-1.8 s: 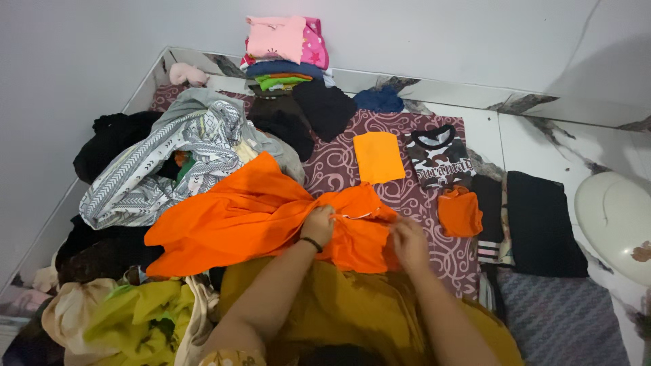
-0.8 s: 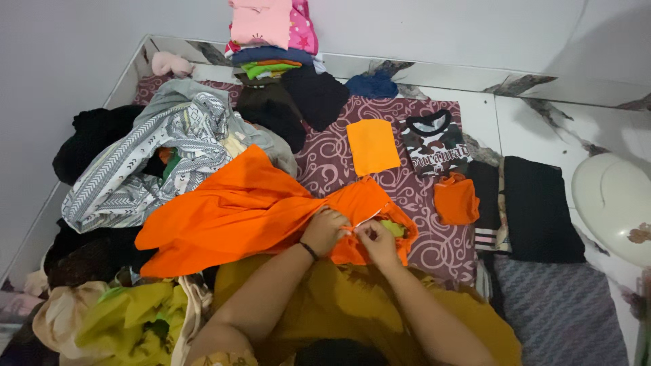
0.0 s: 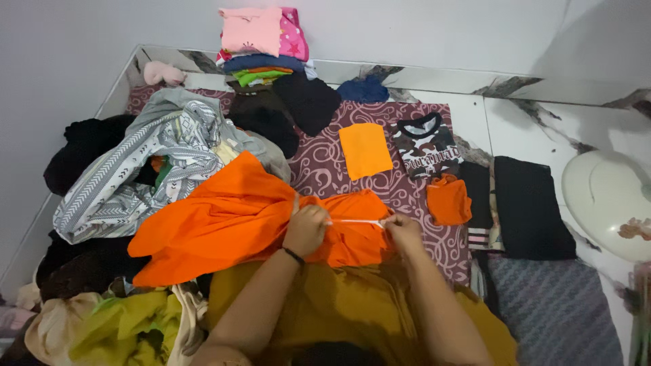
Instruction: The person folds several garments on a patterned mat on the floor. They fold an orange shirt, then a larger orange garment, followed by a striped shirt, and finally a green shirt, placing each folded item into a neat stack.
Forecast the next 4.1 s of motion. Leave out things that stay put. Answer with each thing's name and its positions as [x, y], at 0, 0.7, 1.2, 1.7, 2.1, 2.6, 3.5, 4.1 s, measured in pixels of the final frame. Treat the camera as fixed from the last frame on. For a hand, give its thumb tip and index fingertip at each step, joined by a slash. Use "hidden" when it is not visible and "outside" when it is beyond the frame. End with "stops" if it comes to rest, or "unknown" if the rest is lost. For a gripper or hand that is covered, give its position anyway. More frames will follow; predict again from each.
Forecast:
left hand: [329, 221]/[326, 220] [318, 247]/[313, 246] [315, 251]/[309, 248] [317, 247]/[312, 245] [326, 225]/[326, 220] [354, 251]/[379, 232] [356, 230]/[354, 223] [359, 230]/[359, 232]
right hand: [385, 222]/[383, 224] [377, 245]/[384, 236] [406, 218]/[402, 223] [394, 221]/[403, 216] [389, 242]/[391, 235] [378, 287]/[381, 277] [396, 241]/[389, 233] [370, 240]/[373, 236]

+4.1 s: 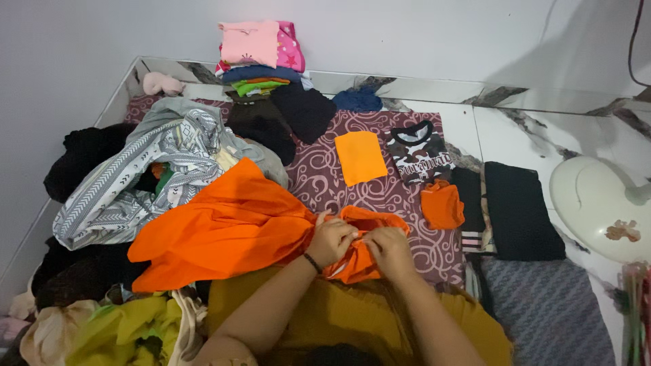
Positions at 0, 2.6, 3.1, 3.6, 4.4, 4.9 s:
large orange pleated skirt: [262, 229] [438, 101] [600, 102] [445, 200] [420, 209] [423, 211]
left hand: [354, 234]/[354, 236] outside unknown
right hand: [366, 243]/[368, 239] outside outside [339, 228]/[344, 202] [538, 259]/[547, 263] [541, 264]/[551, 274]

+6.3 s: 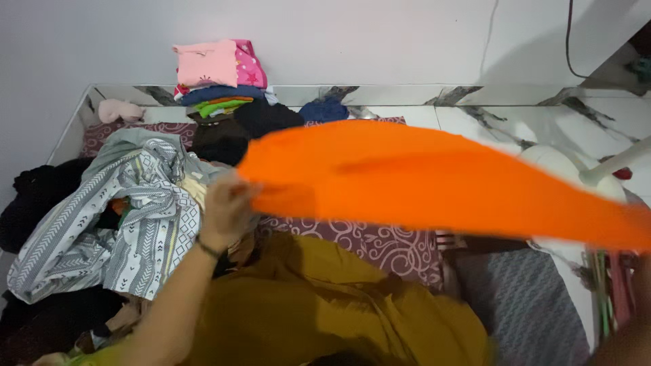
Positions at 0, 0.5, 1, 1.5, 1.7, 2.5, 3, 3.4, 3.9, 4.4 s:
large orange pleated skirt: [427, 181] [398, 226] [384, 207] [386, 209] [387, 209] [384, 216] stops
left hand: [247, 201]/[261, 185] [264, 260]/[265, 259] [274, 229]/[266, 226] [270, 219]/[263, 219] [267, 225]/[258, 220] [327, 257]/[321, 225] [329, 268]/[321, 224] stops
right hand: [624, 222]/[626, 215] [530, 288]/[528, 274] [482, 198]/[497, 203] [499, 218]/[505, 220] [498, 228]/[508, 229] [496, 246]/[507, 238] [367, 248]/[362, 226] [443, 229]/[447, 209] [438, 225]/[445, 205] [390, 235]/[393, 215]

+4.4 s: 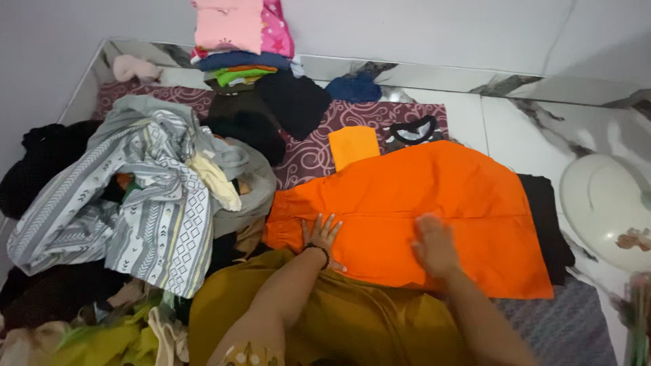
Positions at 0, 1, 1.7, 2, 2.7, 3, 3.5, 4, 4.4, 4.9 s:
large orange pleated skirt: [412, 222] [409, 221] [412, 224] [417, 224] [406, 238] [404, 239] [412, 243] [414, 247] [409, 247] [404, 246]
left hand: [342, 274]/[340, 223] [369, 275]/[372, 227] [344, 197]/[344, 173] [345, 206]/[371, 186] [325, 212]/[328, 202] [309, 202]/[315, 197] [296, 208]/[300, 203] [296, 235]/[310, 231] [297, 220]/[297, 205] [300, 206]/[302, 197]
right hand: [415, 244]/[420, 222] [422, 261]/[438, 225] [433, 267]/[457, 230] [445, 234]/[449, 235] [445, 197]/[444, 184] [511, 173]/[513, 168] [537, 212]/[538, 210] [523, 261]/[520, 251] [525, 219]/[549, 212] [511, 218]/[524, 214]

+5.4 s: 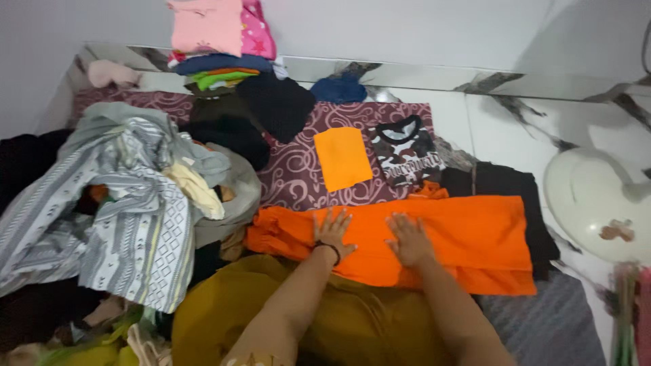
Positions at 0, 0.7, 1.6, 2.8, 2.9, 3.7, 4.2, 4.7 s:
left hand: [357, 250]/[349, 214] [356, 247]/[345, 213] [341, 257]/[341, 222] [332, 255]/[327, 218] [332, 255]/[327, 218] [333, 256]/[328, 217] [288, 224]/[285, 202] [284, 232]/[276, 208]
right hand: [390, 243]/[391, 220] [382, 240]/[387, 216] [383, 245]/[384, 221] [424, 245]/[424, 238] [424, 243]/[423, 239] [412, 271]/[402, 237] [416, 278]/[409, 237] [367, 280]/[366, 239]

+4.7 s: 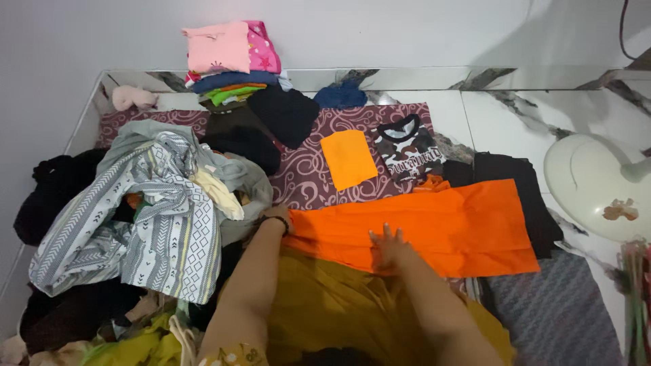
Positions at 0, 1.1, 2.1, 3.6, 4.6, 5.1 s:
large orange pleated skirt: [407, 234] [414, 234] [444, 229] [389, 236] [399, 241] [402, 242]
left hand: [293, 228]/[284, 207] [300, 213]/[285, 200] [364, 232]/[361, 232] [357, 226]/[355, 204] [376, 260]/[367, 223] [375, 259]/[368, 222]
right hand: [373, 267]/[370, 230] [377, 261]/[372, 229] [410, 219]/[403, 217] [354, 235]/[347, 227] [420, 218]/[444, 215] [425, 229]/[442, 223]

